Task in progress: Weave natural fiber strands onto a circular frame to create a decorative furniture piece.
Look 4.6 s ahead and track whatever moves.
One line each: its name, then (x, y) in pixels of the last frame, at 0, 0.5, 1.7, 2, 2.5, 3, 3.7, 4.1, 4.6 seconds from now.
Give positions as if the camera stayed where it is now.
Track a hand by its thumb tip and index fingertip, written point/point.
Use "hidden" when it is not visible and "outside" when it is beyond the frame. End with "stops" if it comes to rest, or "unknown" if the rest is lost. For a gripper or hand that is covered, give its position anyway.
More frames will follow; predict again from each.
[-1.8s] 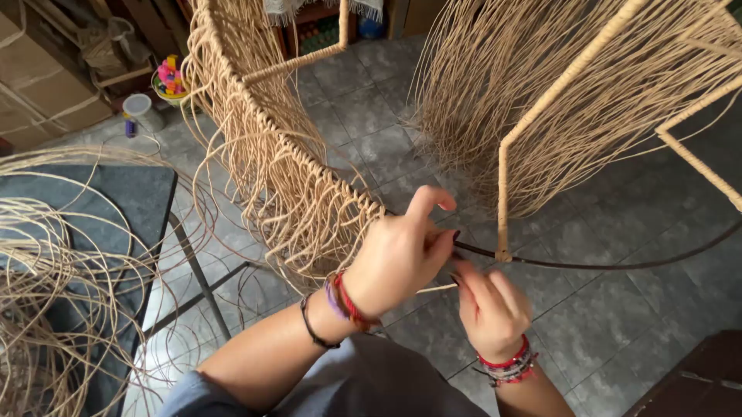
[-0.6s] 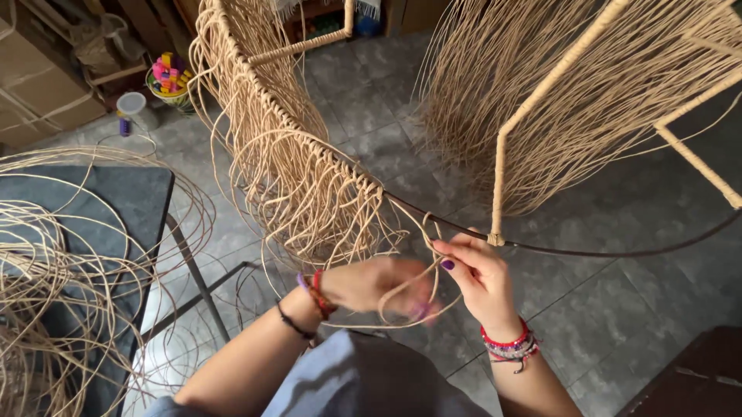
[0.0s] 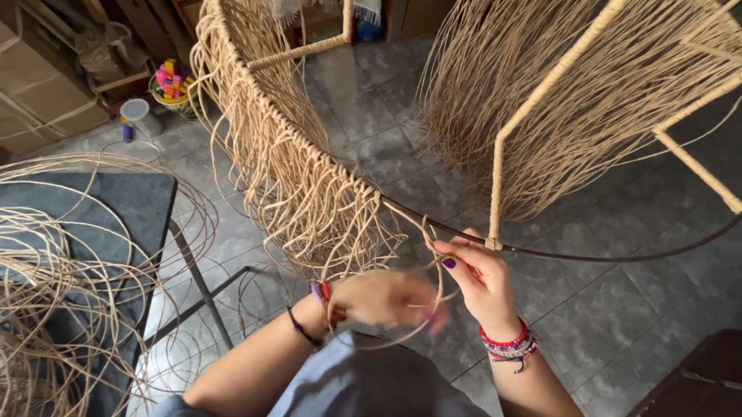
tan fiber strand: (438, 269) (425, 262) (389, 240) (373, 227) (364, 235) (370, 234) (377, 220) (373, 232) (385, 227)
left hand: (431, 320)/(437, 321) (402, 335)/(391, 322) (365, 275)/(352, 215) (351, 243)/(374, 234) (342, 246)/(363, 246) (344, 204)/(365, 216) (344, 143)/(363, 163) (347, 267)/(371, 264) (362, 248)/(371, 267)
right hand: (443, 256)/(435, 242) (438, 257)/(425, 244) (400, 253)/(382, 251) (380, 249)/(386, 264) (375, 258)/(381, 262) (388, 262)/(391, 255) (396, 277)/(384, 282) (384, 287)/(383, 295) (407, 240)/(400, 226)

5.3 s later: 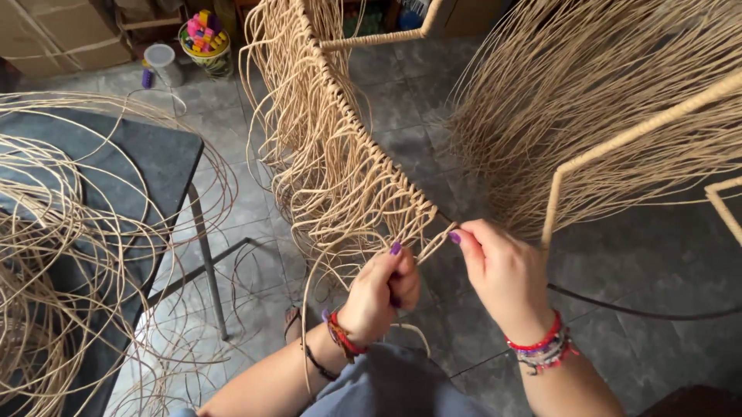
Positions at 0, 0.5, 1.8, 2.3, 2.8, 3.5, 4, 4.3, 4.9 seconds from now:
tan fiber strand: (431, 247) (407, 212) hidden hidden hidden hidden hidden hidden hidden
tan fiber strand: hidden hidden hidden hidden (92, 199) outside outside (10, 298) (118, 337)
left hand: (398, 247)/(400, 274) (380, 239)/(403, 238) outside outside (16, 303)/(32, 287) outside/(46, 235) (21, 272)/(32, 281) (167, 362)/(181, 331) (117, 392)/outside
right hand: (461, 233)/(463, 236) (452, 216)/(455, 213) (1, 363)/outside (96, 271)/(65, 260) (126, 220)/(104, 206) (46, 218)/(35, 223) (88, 268)/(74, 257) (32, 337)/(19, 341) (223, 401)/(220, 397)

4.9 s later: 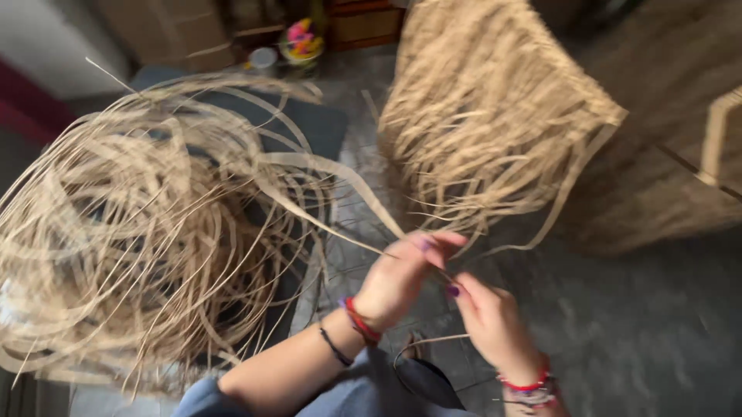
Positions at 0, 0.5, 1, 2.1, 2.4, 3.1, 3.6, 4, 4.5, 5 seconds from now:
tan fiber strand: (394, 229) (536, 297) (596, 297) (574, 206) (575, 219) (590, 231) (591, 213) (584, 217) (523, 215) (581, 224)
left hand: (434, 251)/(440, 272) (515, 240)/(521, 266) (583, 254)/(598, 272) (575, 173)/(577, 190) (552, 137)/(545, 135) (536, 140)/(555, 149) (607, 214)/(624, 220) (588, 163)/(606, 181) (590, 274)/(643, 210) (516, 213)/(513, 205)
right hand: (457, 290)/(451, 288) (591, 359)/(579, 365) (626, 338)/(607, 338) (593, 243)/(577, 251) (612, 262)/(596, 261) (627, 273)/(607, 277) (598, 236)/(577, 241) (591, 254)/(574, 249) (597, 265)/(582, 258) (646, 263)/(633, 263)

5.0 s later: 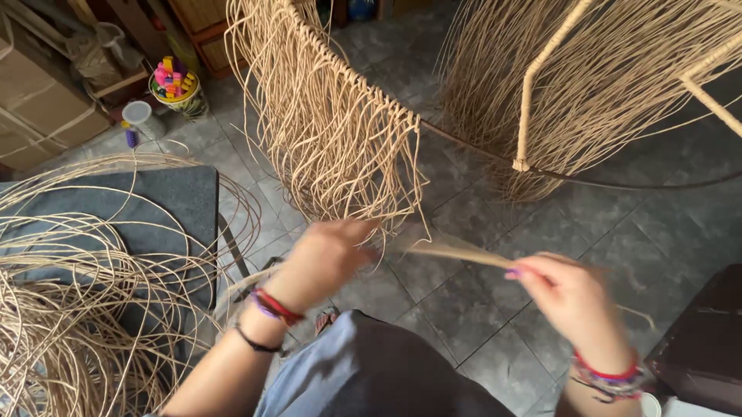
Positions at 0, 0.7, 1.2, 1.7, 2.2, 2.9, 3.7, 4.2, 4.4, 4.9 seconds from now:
tan fiber strand: (446, 249) (367, 271) (353, 265) (332, 260) (410, 228) (477, 81) (467, 173) (479, 183) (463, 165) (466, 199)
left hand: (376, 259)/(373, 249) (458, 286)/(472, 241) (447, 279)/(461, 231) (437, 263)/(438, 251) (386, 214)/(391, 214) (425, 198)/(450, 180) (464, 237)/(454, 236) (483, 141)/(484, 125) (437, 113)/(455, 128) (437, 181)/(402, 185)
right hand: (519, 273)/(509, 274) (463, 274)/(472, 285) (447, 274)/(452, 280) (449, 256)/(448, 259) (448, 249)/(446, 262) (519, 127)/(514, 112) (477, 205)/(467, 186) (489, 195)/(492, 181) (488, 192)/(479, 189) (475, 207)/(469, 207)

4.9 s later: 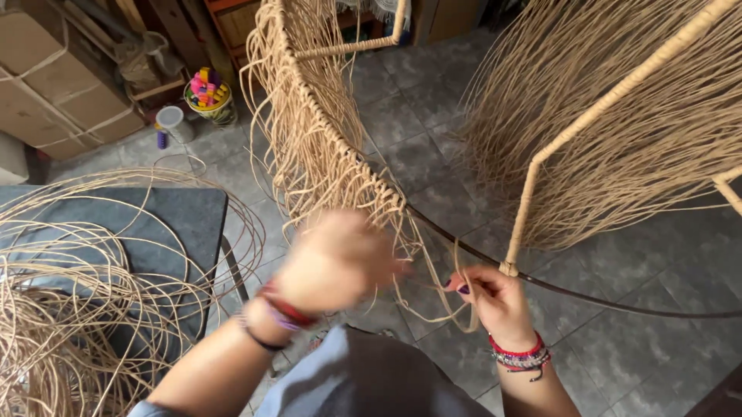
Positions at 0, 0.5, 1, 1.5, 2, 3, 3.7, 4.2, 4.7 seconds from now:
tan fiber strand: (446, 284) (450, 260) (444, 240) (446, 248) (450, 264) (459, 266) (449, 237) (443, 238) (416, 248)
left hand: (410, 272)/(375, 270) (345, 222)/(363, 213) (303, 191)/(305, 176) (343, 246)/(354, 247) (413, 245)/(441, 234) (461, 218)/(464, 218) (459, 171)/(459, 176) (416, 269)/(429, 269) (379, 265)/(383, 296)
right hand: (461, 285)/(455, 284) (446, 278)/(450, 270) (440, 277)/(440, 270) (448, 273)/(443, 268) (448, 283)/(437, 281) (461, 305)/(465, 297) (447, 280)/(433, 281) (439, 294)/(439, 272) (438, 243)/(440, 236)

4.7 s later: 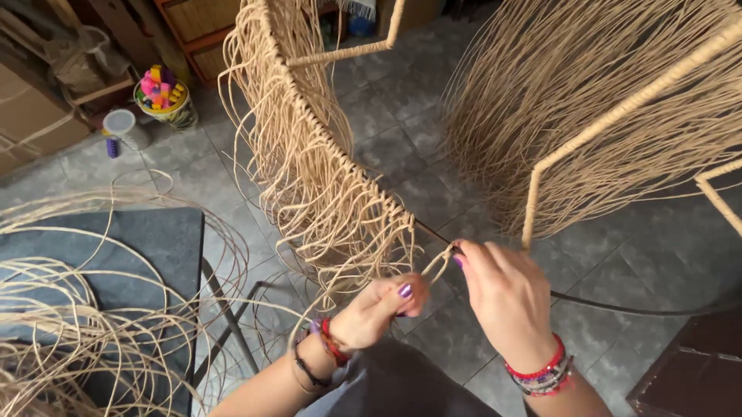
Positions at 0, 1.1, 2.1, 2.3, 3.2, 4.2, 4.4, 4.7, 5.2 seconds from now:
tan fiber strand: (438, 264) (424, 248) hidden hidden hidden hidden hidden hidden hidden
tan fiber strand: hidden hidden hidden hidden hidden outside outside (32, 324) (55, 339)
left hand: (405, 288)/(407, 317) (401, 280)/(424, 274) outside outside outside (49, 375)/(53, 346) outside (110, 375)/(139, 384) (95, 394)/(110, 402)
right hand: (459, 257)/(459, 248) (448, 269)/(452, 236) (148, 382)/(123, 365) (133, 347)/(115, 332) (107, 349)/(59, 336) outside (5, 342)/(17, 354) (100, 300)/(95, 321) (150, 347)/(161, 361)

